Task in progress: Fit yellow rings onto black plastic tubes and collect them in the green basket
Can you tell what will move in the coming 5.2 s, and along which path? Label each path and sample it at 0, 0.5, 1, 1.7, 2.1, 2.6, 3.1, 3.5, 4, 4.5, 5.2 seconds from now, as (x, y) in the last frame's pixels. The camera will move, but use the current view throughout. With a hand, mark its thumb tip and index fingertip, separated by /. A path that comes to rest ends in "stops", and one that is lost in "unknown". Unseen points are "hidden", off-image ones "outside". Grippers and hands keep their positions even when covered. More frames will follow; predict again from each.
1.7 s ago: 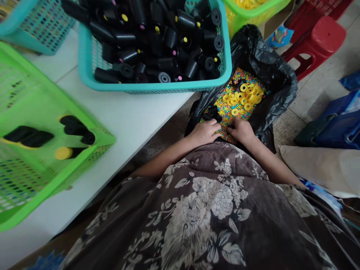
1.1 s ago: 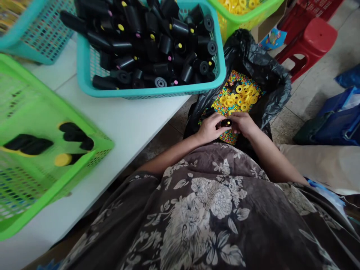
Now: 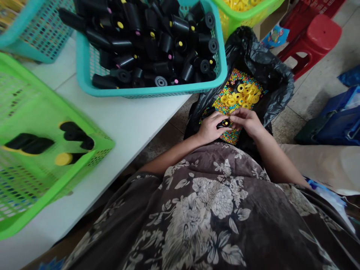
black plastic tube: (223, 124) (219, 122) (219, 124) (223, 121) (223, 122) (224, 122) hidden hidden hidden hidden (59, 144)
yellow plastic ring cap: hidden (234, 113) (225, 121) (229, 118) (231, 122) (226, 115) (228, 122) (224, 125) hidden hidden (72, 144)
left hand: (230, 129)/(230, 120) (226, 127)/(220, 121) (224, 126)/(222, 123) (233, 119)/(226, 123) (234, 117)/(224, 124) (227, 109)/(219, 119) (233, 116)/(222, 124) (228, 120)/(219, 125) unknown
right hand: (227, 117)/(230, 117) (227, 117)/(232, 113) (218, 126)/(225, 121) (228, 117)/(231, 118) (229, 117)/(232, 118) (233, 119)/(228, 116) (226, 118)/(230, 119) (224, 120)/(226, 121) (220, 131)/(219, 124) (226, 132)/(222, 130) (232, 119)/(233, 115)

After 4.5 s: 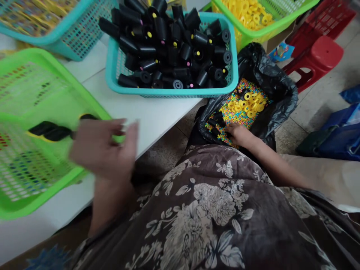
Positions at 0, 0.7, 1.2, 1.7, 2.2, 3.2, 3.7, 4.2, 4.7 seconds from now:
yellow plastic ring cap: hidden hidden (246, 110) (237, 128) (233, 126) (234, 126) (235, 126) (236, 126) (235, 122)
right hand: (231, 136)/(226, 134) (238, 124)/(239, 121) (243, 116)/(242, 119) (231, 124)/(233, 123) (231, 120)/(229, 126) (232, 120)/(230, 127) (235, 119)/(232, 125) (234, 120)/(234, 123) (242, 122)/(234, 123)

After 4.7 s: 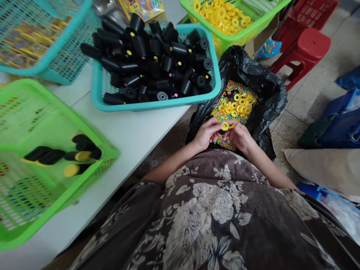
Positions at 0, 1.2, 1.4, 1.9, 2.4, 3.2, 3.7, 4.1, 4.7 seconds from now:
black plastic tube: (223, 131) (8, 176) (28, 165) (65, 145) stops
yellow plastic ring cap: (226, 125) (15, 162) hidden hidden hidden hidden hidden hidden hidden
yellow plastic ring cap: hidden hidden hidden hidden (235, 114) (221, 129) (222, 129) (220, 127) (225, 124)
left hand: (226, 122)/(217, 128) (34, 153)/(26, 164) (63, 152)/(55, 157) (217, 141)/(216, 134) (225, 138)/(223, 132) (229, 135)/(221, 133) (230, 135)/(219, 134) (230, 133)/(218, 132) (233, 118)/(226, 127)
right hand: (232, 125)/(225, 126) (216, 139)/(213, 134) (221, 135)/(221, 131) (221, 131)/(224, 131) (228, 117)/(233, 117) (222, 124)/(226, 124) (219, 123)/(226, 127) (217, 122)/(221, 129) (231, 115)/(227, 124)

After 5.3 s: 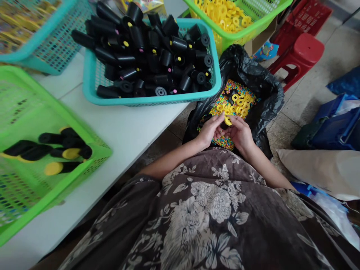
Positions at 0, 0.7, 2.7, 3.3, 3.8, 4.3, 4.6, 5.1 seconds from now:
black plastic tube: (224, 124) (225, 125) hidden (69, 162) stops
black plastic tube: hidden hidden (221, 124) (218, 133) (218, 129) (214, 129) stops
yellow plastic ring cap: hidden hidden hidden hidden hidden (231, 111) (235, 113) (221, 129)
left hand: (227, 115)/(222, 125) (228, 119)/(220, 126) (105, 142)/(105, 147) (211, 139)/(211, 134) (222, 132)/(219, 128) (220, 133)/(215, 129) stops
right hand: (228, 117)/(227, 120) (225, 122)/(222, 120) (219, 128)/(219, 120) (213, 130)/(220, 129) (218, 121)/(221, 126) (230, 113)/(232, 116) (230, 114)/(237, 119) (217, 124)/(221, 125)

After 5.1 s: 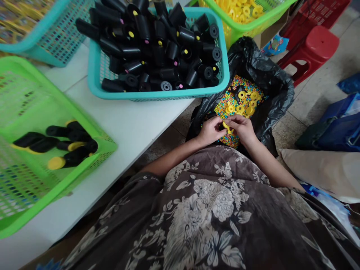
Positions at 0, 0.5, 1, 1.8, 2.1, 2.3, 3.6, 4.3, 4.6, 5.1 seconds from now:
black plastic tube: (220, 126) hidden hidden hidden (221, 123) (221, 124) hidden hidden hidden (94, 136)
yellow plastic ring cap: (227, 126) (226, 126) (229, 126) (228, 125) (224, 118) (224, 118) (229, 122) (226, 125) (224, 125) (103, 124)
left hand: (225, 129)/(221, 128) (226, 116)/(223, 125) (229, 119)/(221, 127) (229, 120)/(221, 127) (225, 112)/(218, 122) (223, 111)/(218, 121) (231, 120)/(224, 126) (227, 121)/(221, 126) (227, 125)/(224, 126) (117, 125)/(96, 125)
right hand: (223, 121)/(227, 123) (225, 120)/(227, 122) (228, 118)/(233, 124) (226, 114)/(226, 126) (229, 115)/(224, 126) (229, 122)/(227, 127) (224, 123)/(226, 127) (222, 124)/(225, 128) (221, 125)/(226, 129) (203, 80)/(215, 76)

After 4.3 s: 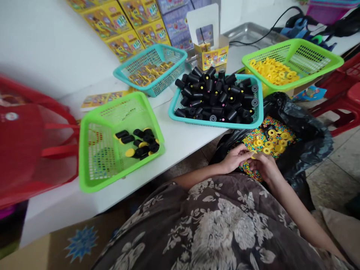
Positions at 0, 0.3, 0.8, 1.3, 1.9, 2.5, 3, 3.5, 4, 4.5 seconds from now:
black plastic tube: hidden hidden (162, 141) (155, 143) (148, 145) stops
yellow plastic ring cap: (254, 155) (251, 155) (168, 135) (159, 137) (149, 140) stops
black plastic tube: hidden hidden hidden (270, 123) (256, 145) (247, 159) (242, 158) (254, 157) stops
yellow plastic ring cap: hidden hidden hidden hidden hidden hidden (267, 150) (265, 157) (257, 156) (259, 155)
left hand: (257, 152)/(249, 155) (256, 156)/(252, 156) (180, 138)/(170, 135) (195, 154)/(193, 151) (241, 164)/(239, 167) (251, 164)/(250, 157) (248, 164)/(244, 157) (260, 164)/(253, 159) (261, 163)/(252, 159) (261, 153)/(254, 156)
right hand: (250, 153)/(252, 158) (250, 155)/(253, 159) (242, 117)/(251, 115) (261, 129)/(272, 126) (250, 169)/(251, 164) (252, 161)/(252, 157) (256, 160)/(258, 157) (263, 153)/(265, 155) (255, 152)/(257, 157) (258, 148)/(259, 153)

